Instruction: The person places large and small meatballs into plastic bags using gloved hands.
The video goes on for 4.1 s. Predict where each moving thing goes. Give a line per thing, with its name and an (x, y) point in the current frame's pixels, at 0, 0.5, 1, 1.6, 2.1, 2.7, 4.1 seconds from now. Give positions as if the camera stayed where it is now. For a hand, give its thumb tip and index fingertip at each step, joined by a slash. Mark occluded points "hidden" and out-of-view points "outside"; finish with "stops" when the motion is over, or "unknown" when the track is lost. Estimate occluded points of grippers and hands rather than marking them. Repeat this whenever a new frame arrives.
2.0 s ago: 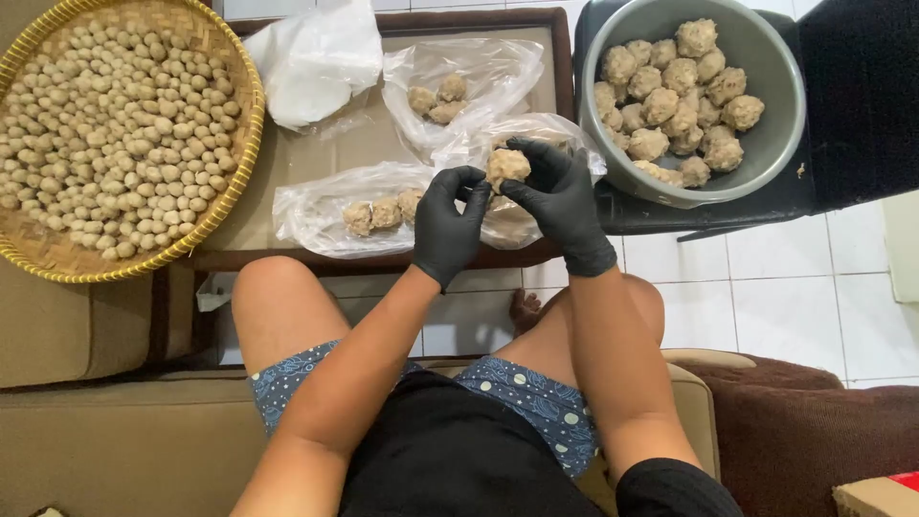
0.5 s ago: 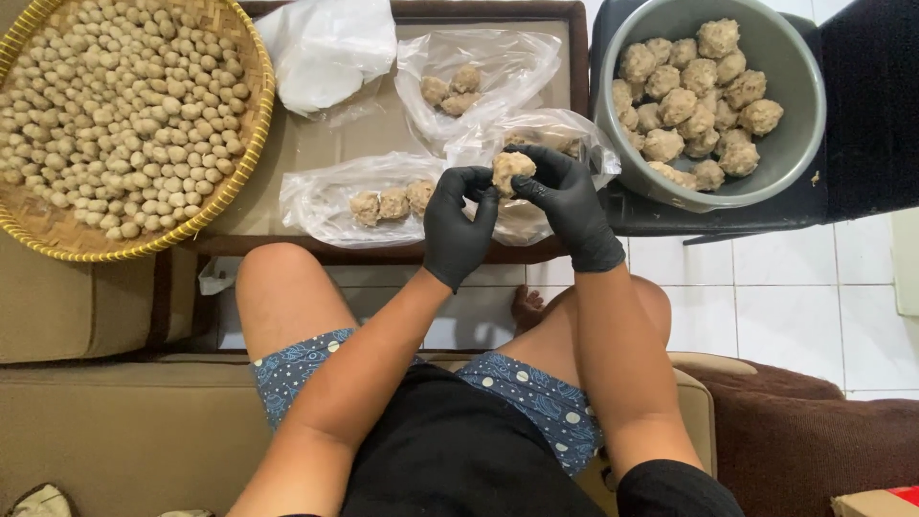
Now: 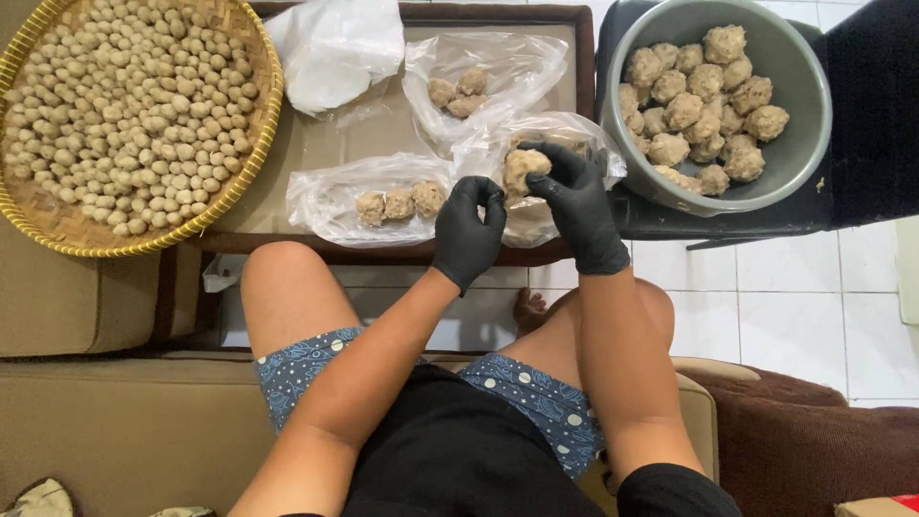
large meatball: (526, 169) (534, 159) (530, 160) (495, 173) (505, 166) (504, 171) (522, 180)
left hand: (496, 196)/(497, 194) (484, 188)/(491, 181) (488, 180)/(492, 175) (470, 164)/(492, 155) (494, 177)/(490, 155) (493, 183)/(490, 151) (519, 203)/(506, 159)
right hand: (525, 174)/(530, 141) (529, 166)/(535, 131) (515, 176)/(532, 132) (483, 201)/(501, 148) (492, 183)/(514, 135) (490, 195)/(516, 139) (536, 156)/(512, 159)

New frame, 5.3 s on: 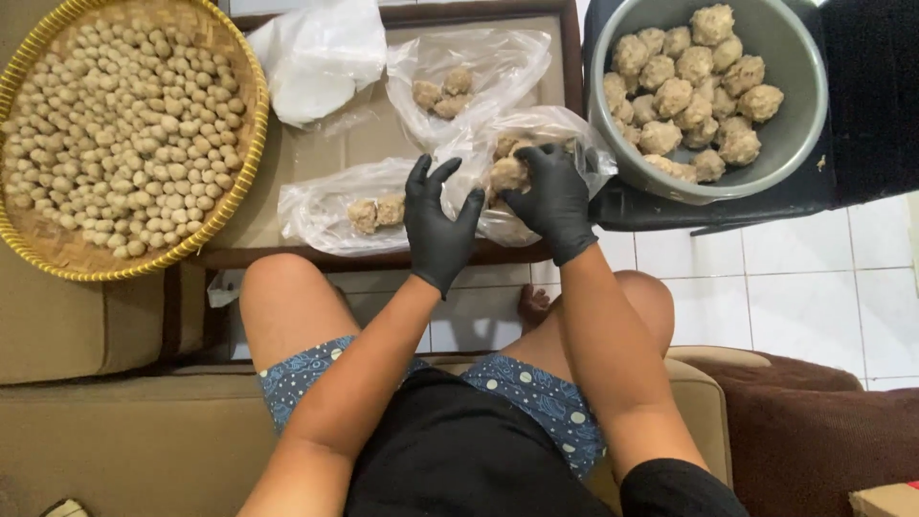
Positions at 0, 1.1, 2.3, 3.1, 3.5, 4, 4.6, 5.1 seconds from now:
large meatball: (673, 96) (673, 96) (712, 103) (538, 152) (500, 178) (486, 167) (483, 163) (477, 166)
left hand: (481, 192)/(458, 161) (471, 196)/(454, 167) (465, 194)/(452, 170) (501, 181)/(485, 143) (513, 193)/(501, 145) (503, 181)/(475, 136) (475, 175)/(464, 147) (454, 169)/(455, 143)
right hand: (506, 192)/(516, 155) (597, 102)/(593, 100) (697, 104)/(700, 88) (560, 159)/(534, 116) (514, 175)/(504, 149) (515, 172)/(498, 144) (485, 188)/(496, 140) (479, 192)/(489, 138)

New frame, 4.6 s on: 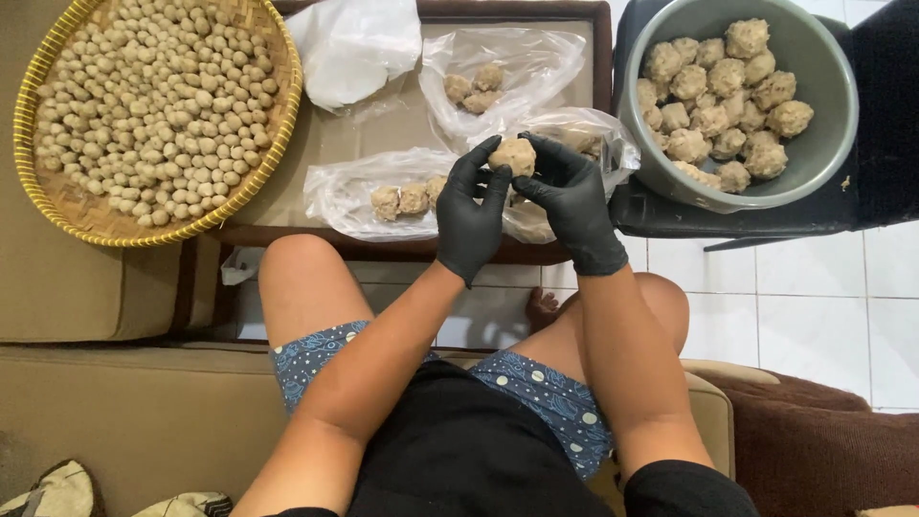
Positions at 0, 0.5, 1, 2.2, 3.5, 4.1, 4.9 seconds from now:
large meatball: (513, 157) (507, 159) (511, 159) (510, 158) (505, 166) (564, 154) (562, 178)
left hand: (503, 168)/(495, 140) (483, 160)/(486, 135) (488, 164)/(491, 144) (495, 157)/(493, 139) (492, 164)/(495, 153) (474, 169)/(448, 151) (478, 171)/(473, 161)
right hand: (512, 182)/(526, 136) (505, 186)/(520, 133) (503, 187)/(517, 134) (494, 178)/(514, 126) (490, 189)/(512, 137) (560, 167)/(581, 131) (574, 153)/(583, 146)

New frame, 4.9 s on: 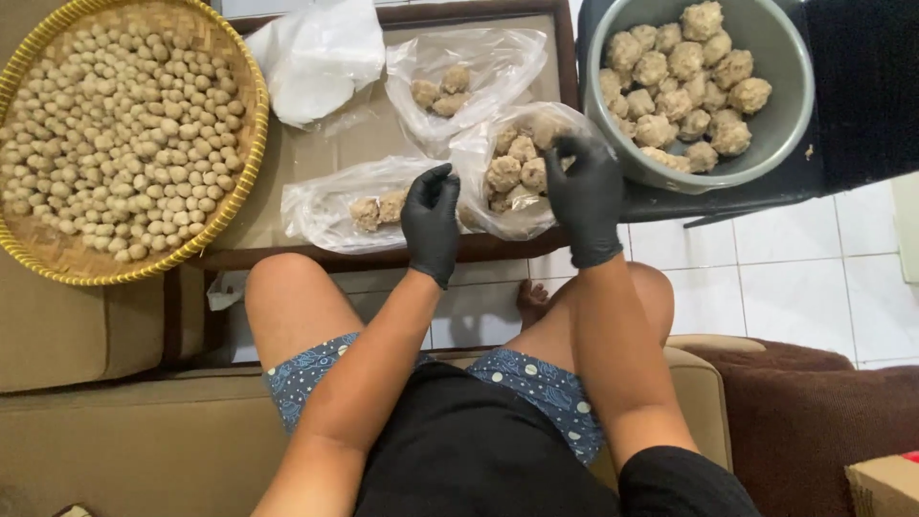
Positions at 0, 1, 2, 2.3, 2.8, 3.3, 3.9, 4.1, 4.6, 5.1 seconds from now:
large meatball: (655, 131) (643, 126) (509, 171) (510, 158) (510, 158) (509, 161) (504, 164) (502, 163) (503, 169) (521, 165)
left hand: (454, 176)/(448, 166) (462, 180)/(465, 168) (522, 190)/(515, 141) (520, 179)/(495, 126) (513, 178)/(495, 139) (503, 178)/(497, 136) (516, 180)/(494, 132) (512, 180)/(496, 133) (514, 181)/(499, 142) (513, 194)/(505, 135)
right hand: (547, 150)/(555, 142) (624, 134)/(648, 111) (525, 171)/(524, 145) (529, 167)/(522, 152) (520, 172)/(524, 146) (525, 172)/(533, 146) (513, 184)/(526, 152) stops

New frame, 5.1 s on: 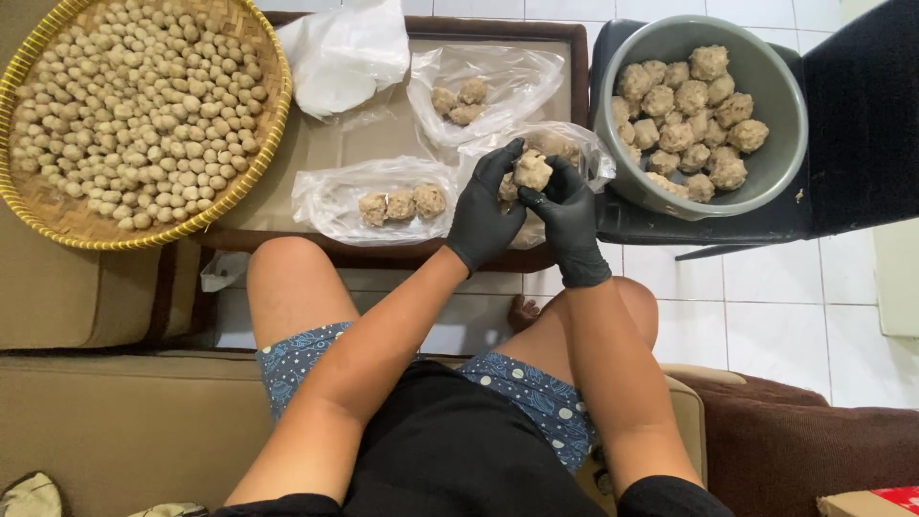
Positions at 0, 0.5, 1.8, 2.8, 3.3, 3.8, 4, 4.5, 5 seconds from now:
large meatball: (531, 171) (524, 178) (530, 168) (525, 175) (519, 177) (515, 174) stops
left hand: (520, 197)/(519, 139) (538, 191)/(518, 144) (514, 183)/(511, 166) (507, 168)/(503, 171) (519, 173)/(512, 168) (517, 174)/(504, 158) (518, 177)/(502, 154) (494, 169)/(498, 156) (515, 176)/(503, 151)

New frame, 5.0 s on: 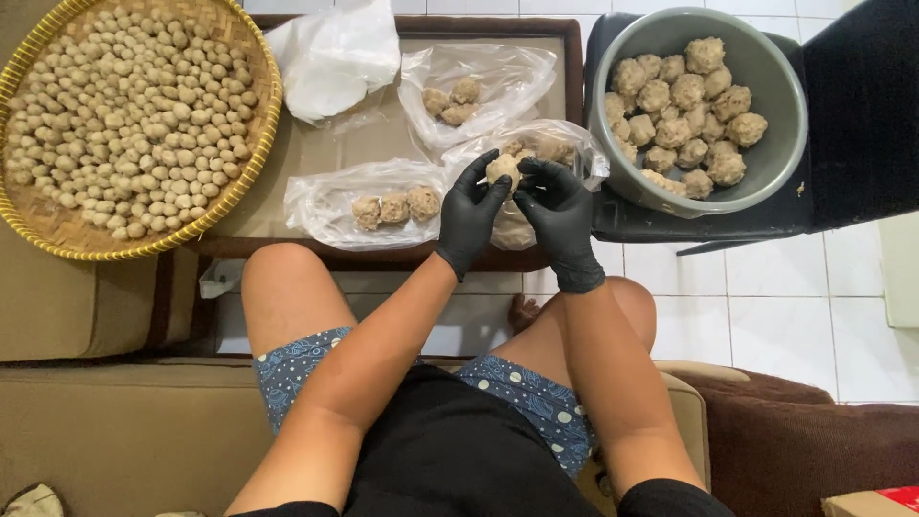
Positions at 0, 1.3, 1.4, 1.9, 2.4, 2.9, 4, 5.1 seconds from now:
large meatball: (503, 172) (532, 166) (547, 157) (513, 158) hidden hidden hidden hidden
left hand: (507, 179)/(495, 153) (509, 200)/(507, 166) (492, 188)/(478, 161) (463, 155)/(476, 155) (473, 155)/(477, 141) (476, 165)/(468, 146) (420, 176)/(410, 161) (446, 202)/(446, 188)
right hand: (511, 193)/(527, 163) (525, 178)/(542, 143) (544, 170)/(563, 134) (507, 177)/(520, 138) (487, 191)/(483, 161) (488, 194)/(507, 153) (689, 114)/(702, 99) (629, 165)/(639, 126)

